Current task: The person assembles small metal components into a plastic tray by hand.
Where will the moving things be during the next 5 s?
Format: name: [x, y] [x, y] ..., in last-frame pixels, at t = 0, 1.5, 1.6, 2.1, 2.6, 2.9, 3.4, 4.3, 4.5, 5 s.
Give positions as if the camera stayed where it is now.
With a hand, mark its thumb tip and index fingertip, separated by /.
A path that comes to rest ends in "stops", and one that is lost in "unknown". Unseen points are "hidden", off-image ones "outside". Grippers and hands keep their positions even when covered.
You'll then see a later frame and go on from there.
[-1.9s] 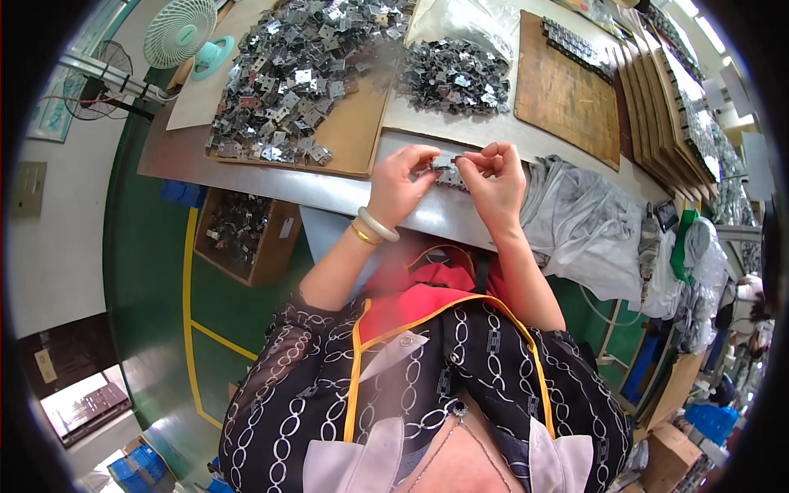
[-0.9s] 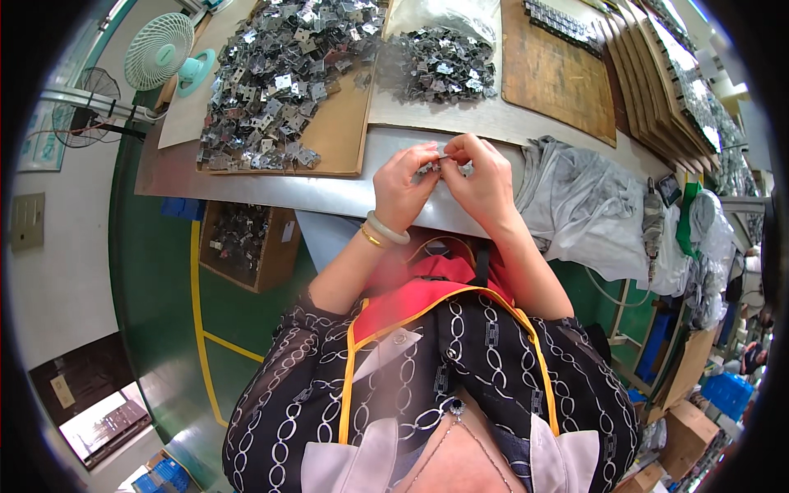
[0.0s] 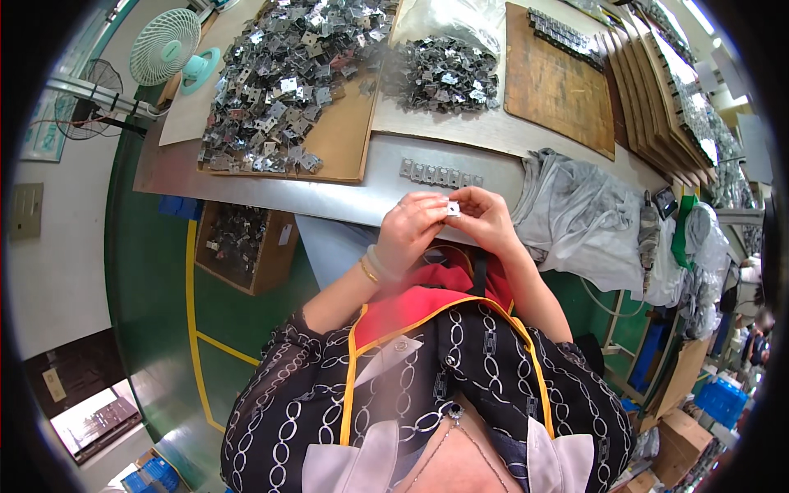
silver metal hinge bracket: [451, 210] [450, 152] [449, 158] [443, 191] hidden hidden hidden hidden hidden hidden
small metal clip insert: [455, 207] [458, 157] [456, 161] [448, 179] [440, 197] [454, 192] [455, 165] stops
silver metal hinge bracket: hidden hidden hidden hidden hidden [339, 85] [417, 167] [443, 173] stops
left hand: [437, 225]/[449, 208] [449, 162]/[448, 148] [452, 167]/[453, 156] [440, 197]/[447, 174] [339, 94]/[336, 83] [342, 90]/[337, 81] [420, 174]/[418, 152] [439, 185]/[440, 167] stops
right hand: [448, 213]/[447, 199] [466, 164]/[461, 136] [462, 179]/[454, 146] [453, 200]/[448, 166] [447, 198]/[457, 166] [459, 193]/[473, 164] [459, 168]/[477, 145] [454, 176]/[457, 157] stops

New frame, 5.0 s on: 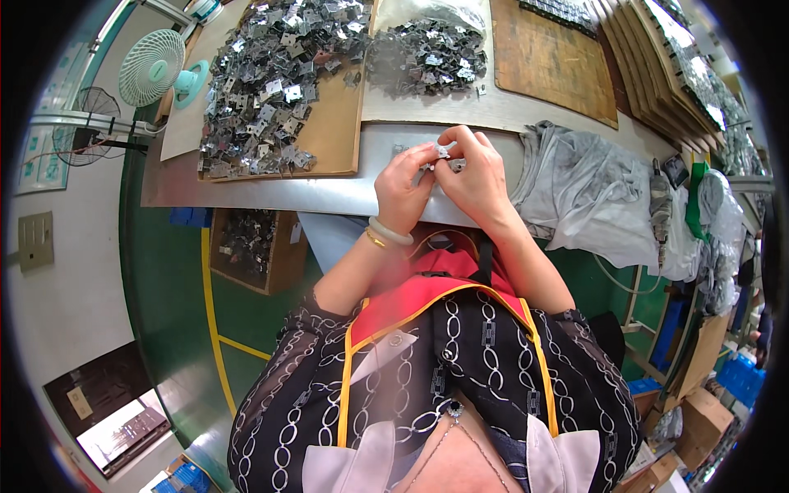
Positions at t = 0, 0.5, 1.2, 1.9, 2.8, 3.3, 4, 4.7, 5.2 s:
small metal clip insert: [444, 152] [447, 162] [450, 188] [450, 205] [447, 213] [439, 192] [448, 191] [454, 206] [454, 208]
silver metal hinge bracket: [438, 157] [445, 163] [448, 190] [448, 206] [444, 214] [430, 198] [437, 205] [443, 214] [447, 214]
left hand: [433, 170]/[435, 152] [439, 177]/[441, 165] [437, 199]/[443, 192] [435, 214]/[441, 207] [434, 233]/[444, 219] [431, 211]/[428, 186] [437, 213]/[441, 194] [441, 223]/[445, 206] [439, 224]/[446, 206]
right hand: [444, 160]/[446, 141] [439, 176]/[438, 153] [439, 200]/[443, 180] [443, 213]/[449, 193] [441, 222]/[444, 206] [452, 190]/[456, 181] [443, 201]/[462, 191] [451, 214]/[468, 209] [452, 217]/[468, 212]

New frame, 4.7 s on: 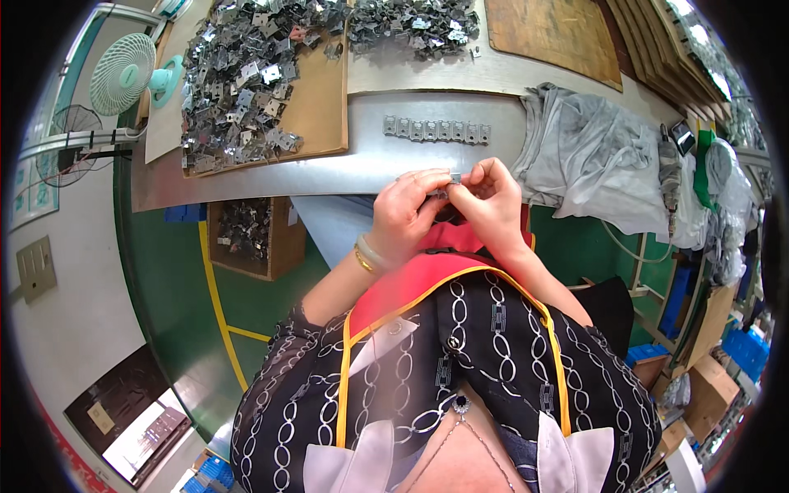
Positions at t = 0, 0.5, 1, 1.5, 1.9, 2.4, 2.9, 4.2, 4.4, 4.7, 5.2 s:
small metal clip insert: [455, 177] [456, 179] [449, 180] [452, 183] [449, 183] [451, 197] [453, 205] [451, 165] [459, 162] [460, 182] [455, 199]
silver metal hinge bracket: [444, 187] [449, 188] [445, 182] [449, 185] [446, 186] [447, 199] [449, 206] [447, 167] [457, 165] [458, 183] [453, 200]
left hand: [443, 197]/[447, 179] [441, 198]/[447, 178] [437, 198]/[443, 182] [441, 198]/[443, 185] [440, 196]/[443, 189] [441, 203]/[441, 200] [446, 215]/[446, 209] [451, 184]/[440, 151] [453, 177]/[444, 149] [444, 185]/[446, 175] [446, 209]/[447, 198]
right hand: [453, 186]/[471, 180] [454, 189]/[471, 183] [453, 191]/[463, 172] [454, 194]/[460, 183] [449, 193]/[460, 162] [448, 203]/[452, 179] [452, 210]/[454, 189] [467, 169]/[469, 163] [476, 161]/[474, 154] [475, 175]/[468, 157] [463, 203]/[468, 184]

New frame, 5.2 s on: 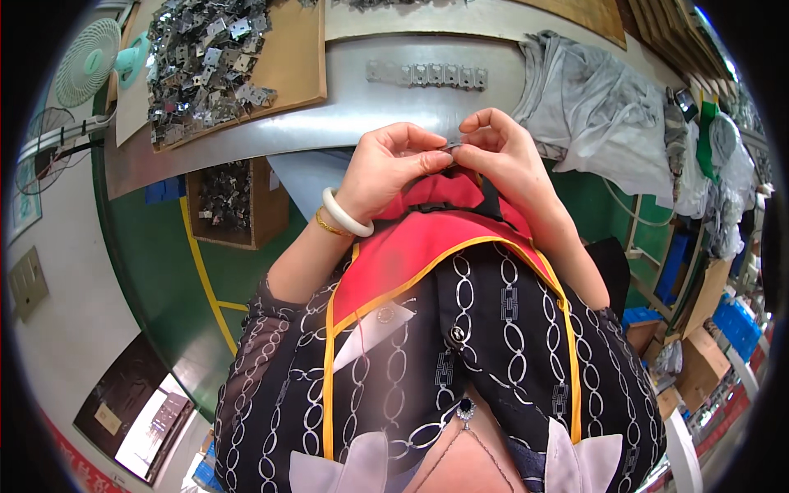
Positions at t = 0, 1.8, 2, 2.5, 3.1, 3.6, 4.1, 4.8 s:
small metal clip insert: [451, 147] [445, 164] [441, 161] [442, 153] stops
silver metal hinge bracket: [449, 148] [442, 168] [437, 165] [439, 157] stops
left hand: [441, 157]/[442, 146] [425, 171]/[433, 158] [424, 167]/[431, 155] [422, 165]/[428, 148] [425, 172]/[428, 149] [426, 175]/[430, 153] stops
right hand: [460, 151]/[465, 130] [455, 160]/[456, 151] [451, 160]/[454, 151] [453, 152]/[458, 139] [457, 158]/[464, 139] [450, 165]/[460, 142] [455, 160]/[463, 146] [449, 158]/[464, 148]

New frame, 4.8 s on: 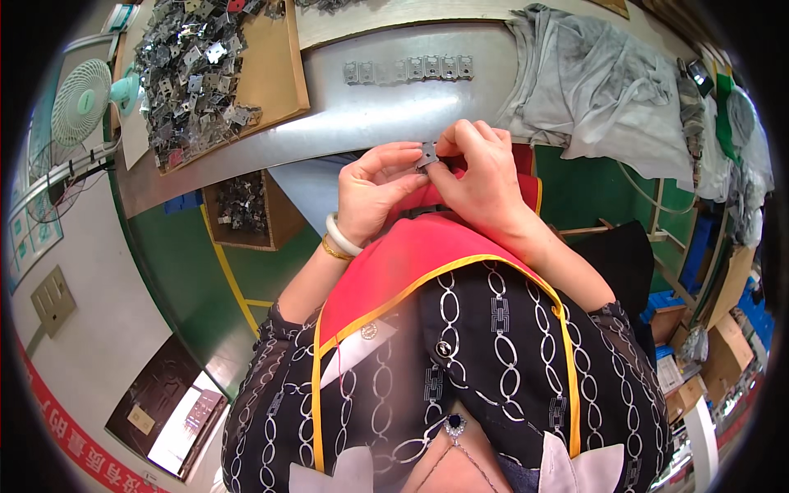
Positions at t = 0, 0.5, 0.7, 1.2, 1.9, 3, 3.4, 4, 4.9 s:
small metal clip insert: [429, 152] [429, 145] [429, 144] [429, 154] [404, 131] hidden hidden hidden hidden
silver metal hinge bracket: [424, 159] [422, 157] [427, 147] [426, 155] [405, 131] [372, 82] [380, 81] hidden hidden
left hand: [419, 180]/[417, 153] [417, 172]/[417, 149] [416, 167]/[421, 150] [416, 173]/[417, 159] [403, 139]/[391, 112] [394, 99]/[378, 61] [397, 95]/[384, 63] [427, 90]/[415, 52] [415, 49]/[406, 35]
right hand: [437, 159]/[450, 149] [432, 157]/[443, 132] [428, 164]/[421, 128] [428, 161]/[428, 135] [431, 139]/[423, 90] [592, 46]/[538, 43] [508, 66]/[500, 44] [471, 52]/[474, 25] [439, 46]/[430, 31]

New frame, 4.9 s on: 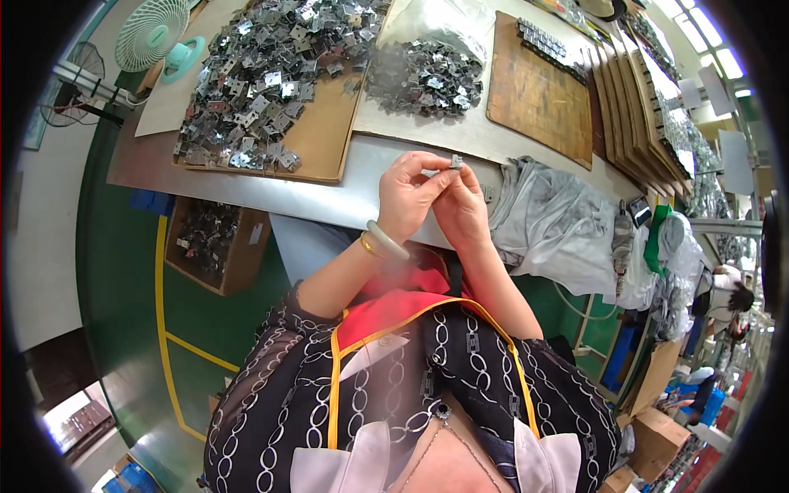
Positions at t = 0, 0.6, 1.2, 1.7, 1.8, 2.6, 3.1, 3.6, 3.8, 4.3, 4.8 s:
small metal clip insert: [456, 161] [440, 193] [445, 193] [449, 193] [456, 193] [445, 194] [432, 186] [430, 188] [432, 190] [431, 191] [428, 198]
silver metal hinge bracket: hidden hidden hidden [352, 73] [350, 75] [423, 193] [420, 196] [421, 195] stops
left hand: [447, 173]/[445, 160] [426, 201]/[430, 193] [390, 160]/[393, 146] [353, 83]/[348, 72] [351, 84]/[347, 73] [418, 201]/[422, 177] [418, 204]/[419, 184] [421, 205]/[420, 189] [423, 206]/[422, 192] [421, 208]/[424, 196] [417, 211]/[421, 200]
right hand: [460, 175]/[460, 163] [437, 196]/[442, 184] [440, 195]/[451, 184] [447, 198]/[462, 187] [454, 198]/[470, 186] [455, 197]/[477, 186] [437, 191]/[461, 187] [434, 194]/[454, 187] [434, 194]/[453, 188] [435, 197]/[448, 190] [428, 202]/[439, 182]

